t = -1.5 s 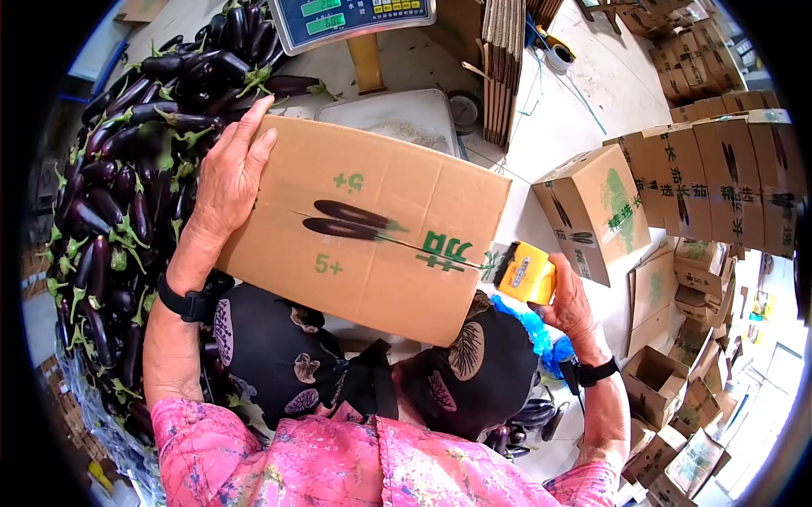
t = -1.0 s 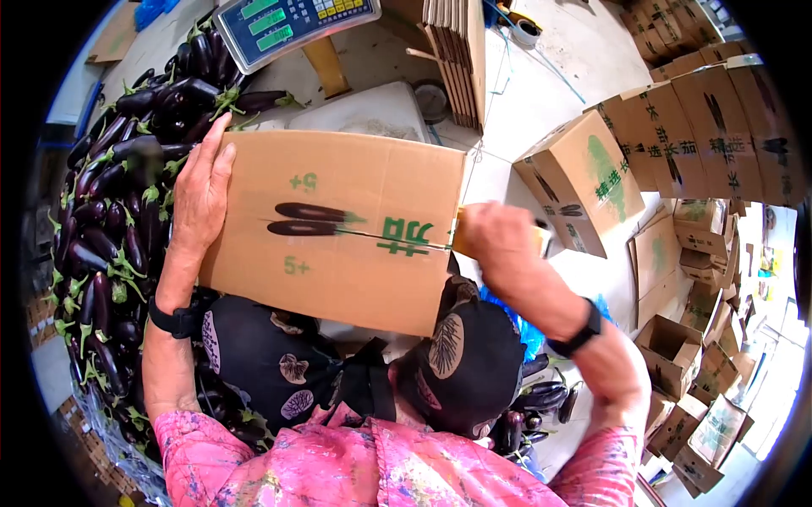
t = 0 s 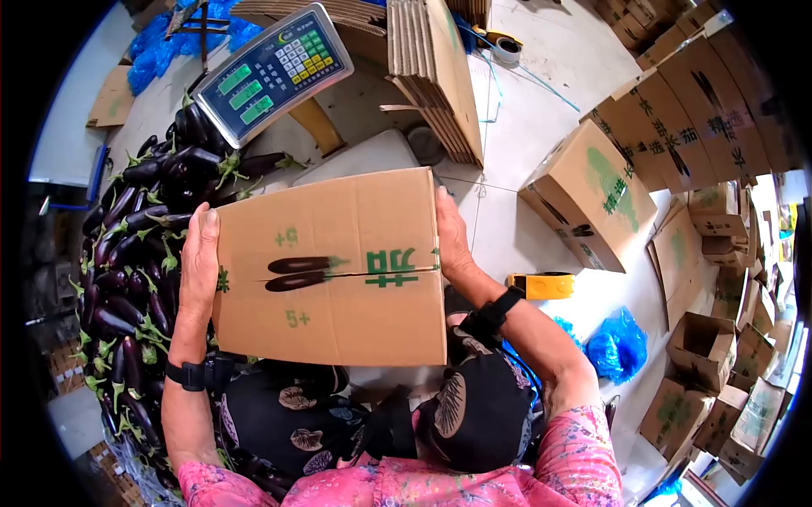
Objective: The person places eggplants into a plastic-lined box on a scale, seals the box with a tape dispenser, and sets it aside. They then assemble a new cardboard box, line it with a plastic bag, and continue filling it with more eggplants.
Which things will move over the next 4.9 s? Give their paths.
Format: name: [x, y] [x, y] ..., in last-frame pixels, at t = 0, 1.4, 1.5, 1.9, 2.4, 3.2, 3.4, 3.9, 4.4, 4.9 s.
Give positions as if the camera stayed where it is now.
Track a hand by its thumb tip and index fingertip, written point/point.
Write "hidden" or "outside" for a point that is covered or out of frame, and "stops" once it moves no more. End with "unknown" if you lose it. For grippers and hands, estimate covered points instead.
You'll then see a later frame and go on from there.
cardboard box with eggplant print: [330, 269] [269, 315] [274, 310] [330, 272] [346, 285] [339, 319] stops
bundle of blue plastic bags: [548, 345] [548, 345] [548, 345] [548, 345] [548, 345] [548, 345] [548, 345] [519, 358] [535, 356] [584, 403]
left hand: [208, 213]/[205, 203] [243, 305]/[252, 253] [239, 291]/[255, 256] [293, 266]/[306, 255] [280, 276]/[311, 285] [243, 340]/[260, 337] [242, 350]/[257, 348] [229, 367]/[241, 365] [209, 370]/[220, 365] [195, 322]/[201, 298]
right hand: [437, 190]/[420, 197] [349, 237]/[378, 218] [373, 231]/[390, 233] [424, 217]/[411, 231] [449, 260]/[464, 256] [597, 297]/[598, 296] [595, 372]/[597, 370] [516, 395]/[526, 391] [492, 389]/[539, 379] [595, 416]/[606, 400]

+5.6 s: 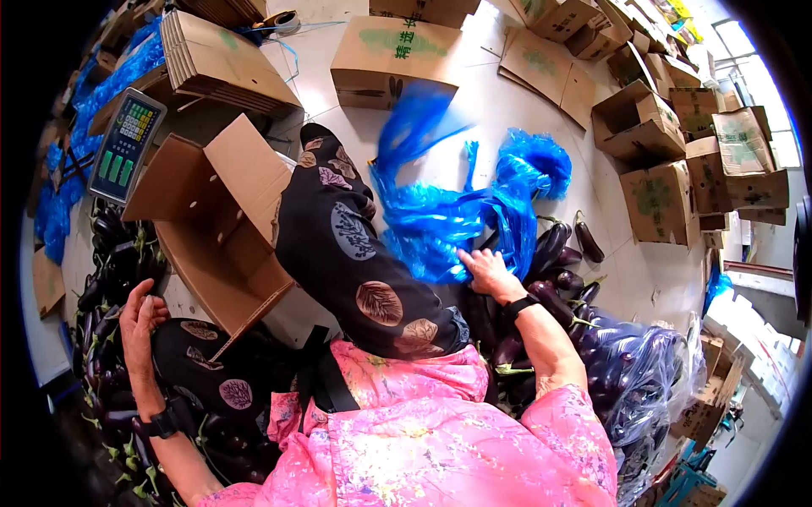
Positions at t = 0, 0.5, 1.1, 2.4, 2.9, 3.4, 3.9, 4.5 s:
bundle of blue plastic bags: [444, 222] [448, 235] [435, 273] stops
blue plastic liner bag: hidden hidden [322, 133] [135, 297] [151, 364] [134, 308] [147, 283] [140, 292]
left hand: [147, 294]/[150, 279] [153, 293]/[154, 280] [281, 164]/[300, 72] [118, 290]/[133, 288] [92, 422]/[84, 357] [89, 311]/[85, 282] [157, 317]/[137, 285] [124, 290]/[125, 273]
right hand: [476, 276]/[462, 256] [455, 249]/[456, 225] [356, 107]/[331, 114] [201, 234]/[161, 190] [192, 244]/[187, 245] [180, 273]/[181, 269] [131, 232]/[131, 210] [134, 279]/[139, 268]

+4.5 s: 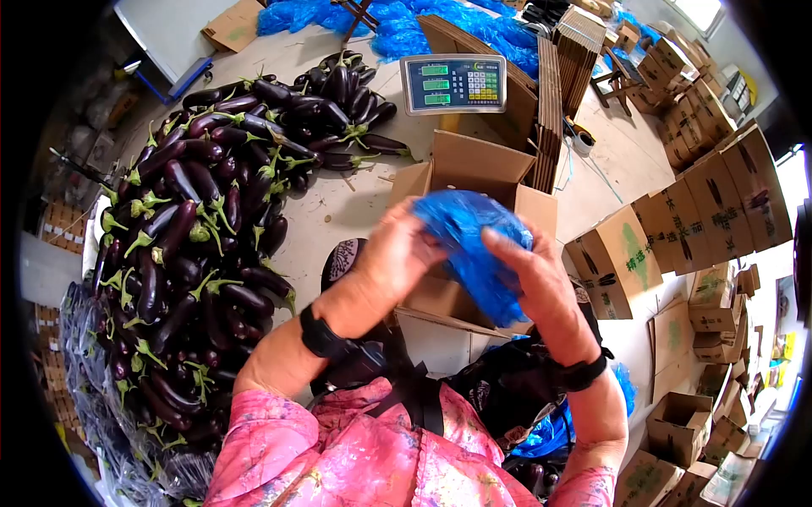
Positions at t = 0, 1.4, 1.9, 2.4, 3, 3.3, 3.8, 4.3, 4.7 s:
blue plastic liner bag: [476, 247] [478, 200] [471, 203] [471, 183] [466, 217] [477, 200] [475, 210] [475, 209] [464, 241]
left hand: [430, 203]/[445, 196] [382, 196]/[389, 197] [381, 151]/[389, 146] [394, 109]/[403, 113] [357, 200]/[357, 193] [430, 172]/[439, 150] [436, 200]/[449, 183] [435, 239]/[437, 232] [342, 317]/[347, 316]
right hand: [488, 238]/[482, 229] [599, 195]/[590, 197] [585, 181]/[578, 179] [574, 150]/[568, 149] [588, 245]/[584, 240] [521, 201]/[520, 189] [525, 217]/[520, 195] [516, 251]/[509, 238] [515, 350]/[509, 342]

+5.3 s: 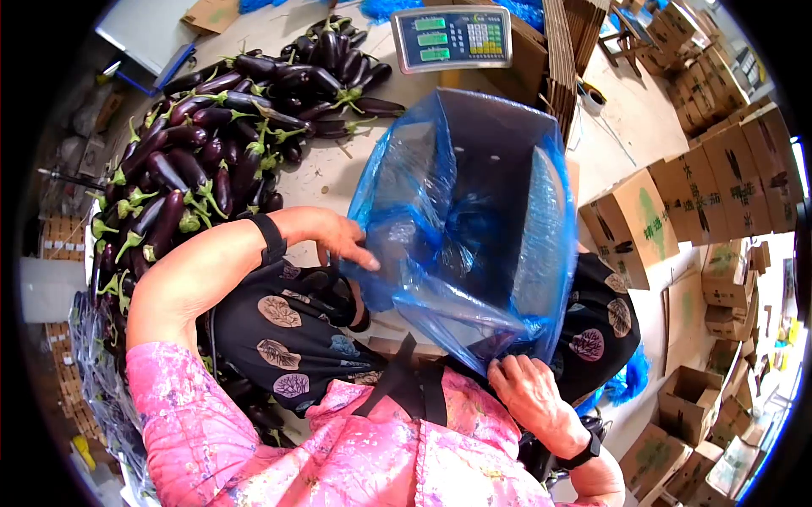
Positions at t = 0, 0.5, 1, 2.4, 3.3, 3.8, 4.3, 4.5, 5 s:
blue plastic liner bag: [467, 228] [469, 212] [454, 217] [473, 238] [448, 195] [430, 195] stops
thick dark purple eggplant: [172, 300] [172, 300] [172, 300] [172, 300] [172, 300] [172, 300] [203, 305] [196, 279] [258, 143]
left hand: [379, 268]/[357, 249] [367, 240]/[380, 219] [333, 246]/[358, 219] [365, 272]/[373, 267] [378, 260]/[381, 252] [278, 312]/[271, 301] [227, 306]/[232, 303] [224, 285]/[247, 272] [311, 196]/[330, 110]
right hand: [507, 386]/[500, 367] [508, 360]/[502, 330] [423, 356]/[397, 332] [436, 237]/[438, 232] [418, 244]/[429, 245] [455, 237]/[455, 238] [471, 247]/[475, 237] [422, 219]/[428, 219] [400, 186]/[398, 152]

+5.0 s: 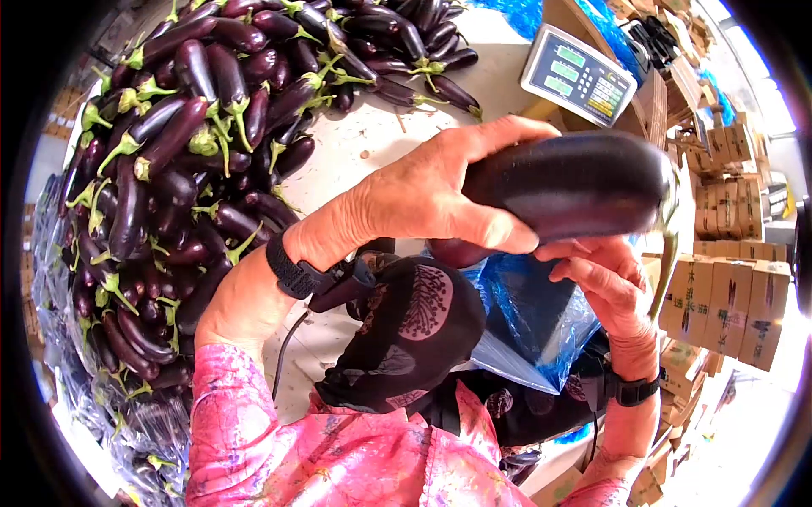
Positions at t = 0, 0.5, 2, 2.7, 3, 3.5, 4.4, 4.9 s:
thick dark purple eggplant: [565, 188] [547, 264] hidden hidden hidden hidden hidden hidden
reddish purple eggplant: [174, 137] [174, 137] [198, 227] [221, 272] [290, 372] [279, 381] hidden hidden
large curved purple eggplant: [127, 209] [127, 209] [127, 209] [127, 209] [127, 209] [243, 215] [322, 199] [614, 185]
left hand: [517, 249]/[552, 144] [513, 209]/[539, 149] [193, 237]/[224, 208] [216, 263]/[254, 252] [307, 369]/[304, 361] [269, 233]/[234, 228] [315, 228]/[313, 185] [498, 191]/[559, 150]
right hand: [579, 265]/[568, 215] [583, 270]/[554, 246] [502, 249]/[506, 237] [507, 250]/[513, 239] [509, 252]/[516, 241] [508, 249]/[516, 237] [497, 241]/[508, 225] [571, 224]/[514, 193]

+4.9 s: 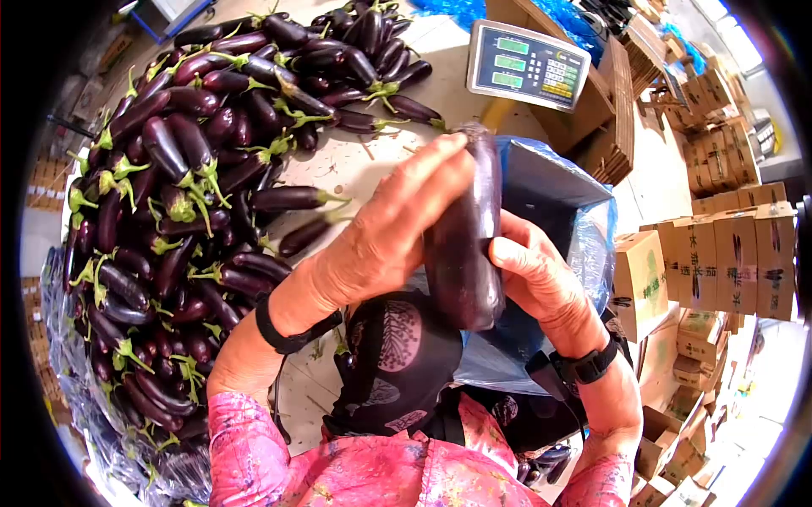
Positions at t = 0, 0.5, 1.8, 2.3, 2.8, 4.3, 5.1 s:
large curved purple eggplant: [464, 228] [526, 245] hidden [493, 257] [493, 257] [493, 257] hidden
long-stemmed dark purple eggplant: [287, 199] [287, 199] [287, 199] [364, 164] [531, 289] hidden hidden
long-stemmed dark purple eggplant: [304, 236] [304, 236] [304, 236] [304, 236] hidden [523, 298] [492, 279]
left hand: [434, 219]/[475, 167] [367, 244]/[375, 216] [308, 244]/[301, 223] [333, 198]/[323, 175] [403, 200]/[416, 185] [453, 223]/[458, 214] [311, 298]/[293, 280]
right hand: [502, 243]/[453, 216] [537, 269]/[501, 236] [494, 240]/[526, 242] [511, 233]/[514, 233] [520, 283]/[535, 224] [512, 294]/[536, 270] [482, 299]/[508, 283]

